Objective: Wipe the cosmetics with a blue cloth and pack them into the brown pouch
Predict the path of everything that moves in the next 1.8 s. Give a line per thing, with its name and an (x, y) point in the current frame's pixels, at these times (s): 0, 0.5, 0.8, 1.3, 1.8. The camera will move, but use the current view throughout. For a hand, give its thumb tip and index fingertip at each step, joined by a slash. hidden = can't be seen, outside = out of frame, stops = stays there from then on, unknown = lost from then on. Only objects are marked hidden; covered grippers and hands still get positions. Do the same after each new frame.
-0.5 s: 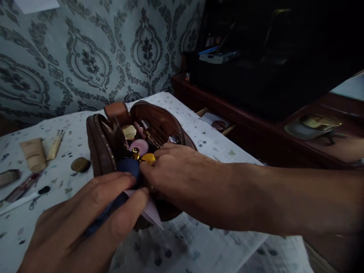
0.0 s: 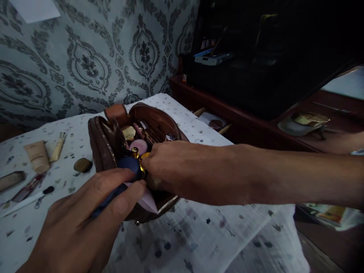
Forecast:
blue cloth: (109, 200) (116, 207) (89, 219) (66, 202) (79, 191)
left hand: (119, 226)/(136, 187) (110, 204)/(138, 174) (78, 207)/(94, 186) (52, 180)/(57, 167) (82, 169)/(82, 160)
right hand: (159, 180)/(159, 188) (162, 181)/(153, 192) (179, 204)/(158, 205) outside (92, 253)/(83, 248)

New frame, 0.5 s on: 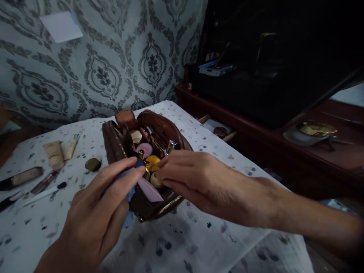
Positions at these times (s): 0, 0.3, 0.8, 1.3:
blue cloth: (126, 196) (102, 207) (77, 196) (88, 188)
left hand: (121, 194)/(145, 170) (93, 197)/(108, 179) (67, 175)/(72, 164) (92, 167)/(92, 159)
right hand: (165, 178)/(157, 188) (179, 198)/(161, 197) outside (99, 243)/(91, 239)

